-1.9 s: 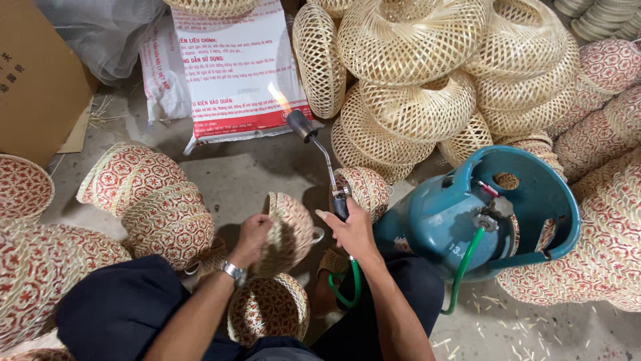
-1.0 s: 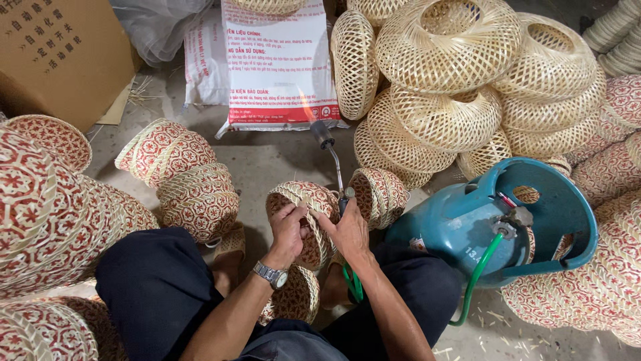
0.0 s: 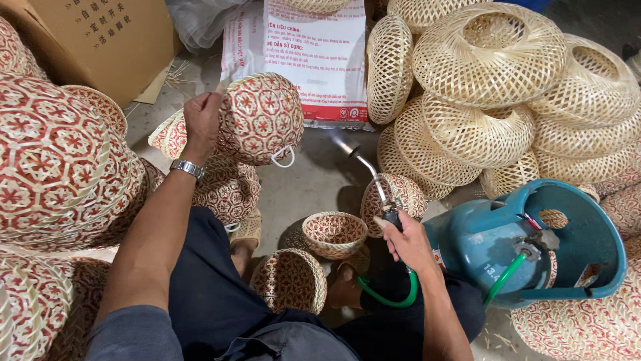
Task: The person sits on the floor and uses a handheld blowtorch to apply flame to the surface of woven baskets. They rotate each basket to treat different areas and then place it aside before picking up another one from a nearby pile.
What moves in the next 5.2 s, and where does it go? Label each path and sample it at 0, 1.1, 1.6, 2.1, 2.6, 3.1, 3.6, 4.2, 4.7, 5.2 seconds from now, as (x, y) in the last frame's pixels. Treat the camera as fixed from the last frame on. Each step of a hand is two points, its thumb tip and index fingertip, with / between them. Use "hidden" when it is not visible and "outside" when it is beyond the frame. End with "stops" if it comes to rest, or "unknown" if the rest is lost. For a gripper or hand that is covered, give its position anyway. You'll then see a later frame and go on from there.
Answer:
gas blowtorch with green hose: (381, 191) (366, 185) (344, 196) (366, 183) (369, 166) (349, 178) (350, 179) (336, 179) (338, 181) (353, 179)
red-patterned woven basket with white loop: (259, 118) (253, 96) (253, 89) (256, 102) (267, 119) (264, 110) (263, 118) (240, 121) (245, 100) (256, 86)
left hand: (219, 94)/(223, 111) (180, 92)/(208, 81) (192, 90)/(212, 83) (207, 86)/(213, 104) (243, 96)/(241, 113) (238, 100)/(247, 106) (233, 99)/(239, 97) (235, 97)/(236, 100) (220, 94)/(224, 96) (204, 93)/(217, 85)
right hand: (381, 226)/(384, 232) (370, 219)/(376, 227) (351, 227)/(358, 233) (369, 219)/(373, 225) (369, 198)/(373, 203) (357, 207)/(358, 209) (355, 212)/(358, 214) (341, 212)/(347, 213) (339, 212)/(346, 219) (355, 211)/(356, 215)

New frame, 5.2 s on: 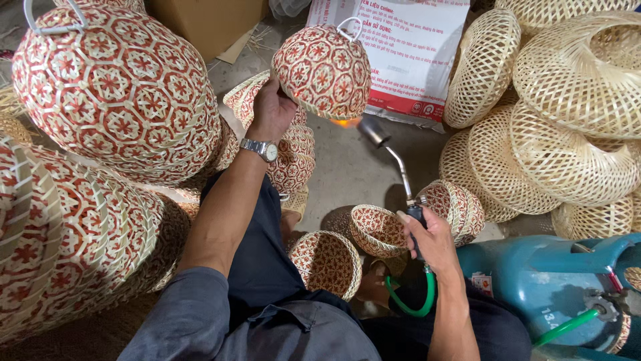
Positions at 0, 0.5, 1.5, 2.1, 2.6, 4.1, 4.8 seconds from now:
gas blowtorch with green hose: (407, 185) (430, 187) (436, 180) (417, 150) (440, 172) (403, 181) (399, 160)
red-patterned woven basket with white loop: (322, 73) (325, 90) (347, 100) (357, 119) (352, 109) (379, 144) (366, 127)
left hand: (270, 73)/(284, 66) (268, 68)/(283, 65) (339, 154)/(335, 151) (345, 171)/(340, 168) (353, 170)/(354, 160) (342, 134)/(334, 142) (334, 134)/(328, 126)
right hand: (403, 218)/(403, 223) (435, 222)/(430, 224) (431, 213)/(434, 222) (410, 178)/(416, 187) (421, 201)/(426, 212) (403, 213)/(411, 212) (394, 196)/(402, 191)

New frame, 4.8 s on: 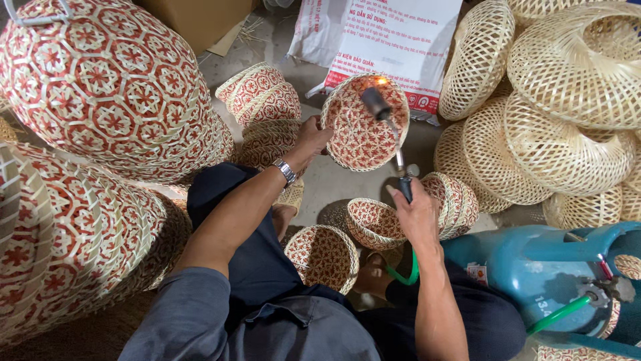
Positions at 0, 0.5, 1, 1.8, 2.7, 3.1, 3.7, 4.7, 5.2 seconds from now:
gas blowtorch with green hose: (399, 155) (393, 165) (372, 163) (401, 163) (434, 174) (424, 158) (437, 160) (435, 186) (469, 150)
red-patterned woven basket with white loop: (365, 122) (359, 103) (354, 95) (350, 92) (351, 103) (359, 122) (344, 128) (333, 78) (368, 121)
left hand: (332, 129)/(326, 121) (324, 123)/(317, 109) (319, 118)/(313, 108) (318, 121)/(314, 112) (311, 107)/(309, 116) (321, 111)/(315, 121) (310, 104)/(309, 100) (318, 119)/(327, 127) (350, 174)/(355, 178)
right hand: (394, 192)/(401, 186) (390, 200)/(396, 190) (380, 195)/(389, 189) (394, 195)/(404, 187) (423, 211)/(429, 213) (414, 194)/(418, 187) (431, 200)/(436, 205) (451, 229)/(448, 230) (440, 193)/(454, 192)

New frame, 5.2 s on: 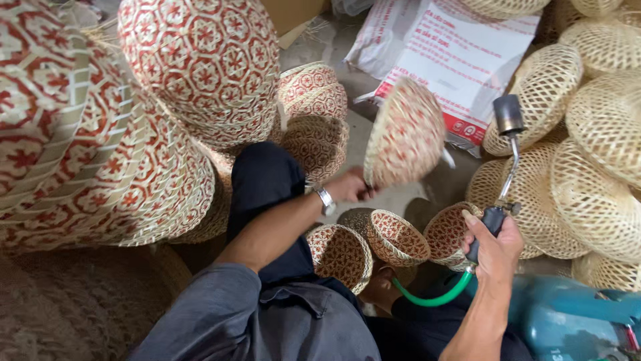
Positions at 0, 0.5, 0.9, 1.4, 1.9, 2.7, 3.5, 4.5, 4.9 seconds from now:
gas blowtorch with green hose: (508, 180) (483, 170) (483, 184) (551, 182) (508, 191) (489, 189) (502, 199) (499, 193) (506, 189)
red-patterned woven basket with white loop: (405, 133) (413, 181) (404, 200) outside (204, 2) (186, 17) stops
red-patterned woven basket with white loop: (337, 259) (337, 259) (337, 259) (337, 259) (337, 259) (337, 259) (331, 255) (373, 192) (426, 175)
left hand: (374, 181)/(378, 186) (372, 205)/(381, 220) (379, 190)/(379, 195) (255, 47)/(271, 34) (209, 49)/(179, 63) (382, 185)/(357, 110) (367, 239)/(368, 210) (385, 173)/(399, 170) (431, 169)/(454, 148)
right hand: (469, 217)/(483, 219) (449, 212)/(464, 211) (452, 218)/(465, 219) (500, 216)/(504, 226) (477, 227)/(479, 228) (463, 220)/(468, 227) (472, 227)/(475, 229) (463, 221)/(475, 226) (462, 208)/(476, 215)

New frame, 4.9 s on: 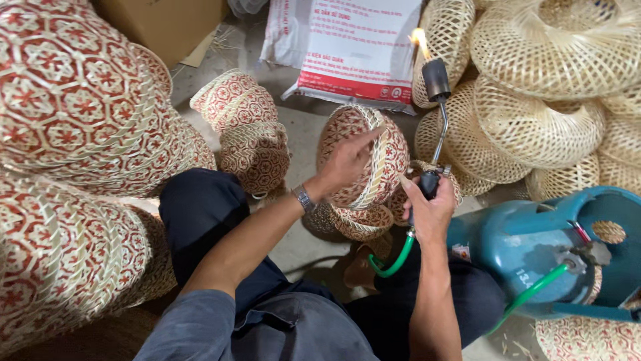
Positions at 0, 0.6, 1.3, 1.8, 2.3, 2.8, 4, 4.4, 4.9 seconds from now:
gas blowtorch with green hose: (439, 148) (442, 146) (432, 151) (464, 164) (423, 164) (417, 160) (399, 166) (395, 163) (405, 147)
red-patterned woven basket with white loop: (365, 157) (374, 174) (379, 180) (378, 128) (304, 81) (289, 85) (284, 70) (280, 70) (291, 92)
left hand: (367, 150)/(381, 124) (380, 151)/(384, 161) (386, 167)/(389, 181) (349, 124)/(349, 127) (267, 44)/(270, 67) (228, 54)/(246, 65) (224, 58)/(246, 62) (243, 61)/(249, 85) (266, 70)/(268, 90)
right hand: (405, 180)/(421, 183) (403, 174)/(432, 178) (397, 179)/(427, 182) (445, 191)/(448, 197) (427, 208)/(425, 210) (422, 201)/(420, 198) (402, 204)/(399, 204) (402, 199)/(402, 200) (406, 178)/(405, 181)

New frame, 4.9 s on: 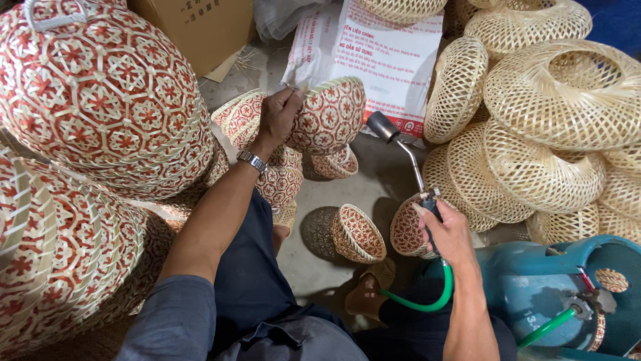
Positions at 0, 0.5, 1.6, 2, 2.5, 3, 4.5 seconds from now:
gas blowtorch with green hose: (420, 180) (399, 181) (401, 200) (438, 181) (423, 176) (425, 175) (438, 130)
red-patterned woven basket with white loop: (325, 115) (326, 108) (319, 97) (324, 129) (321, 120) (320, 90) (363, 144)
left hand: (301, 92)/(299, 110) (304, 97)/(303, 115) (267, 78)/(286, 78) (298, 99)/(299, 109) (311, 98)/(314, 100) (322, 145)/(324, 144) (377, 207)/(385, 182)
right hand: (418, 209)/(416, 212) (403, 212)/(404, 214) (410, 231)/(410, 238) (443, 211)/(438, 215) (425, 209)/(424, 214) (423, 206)/(424, 212) (406, 161)/(421, 167)

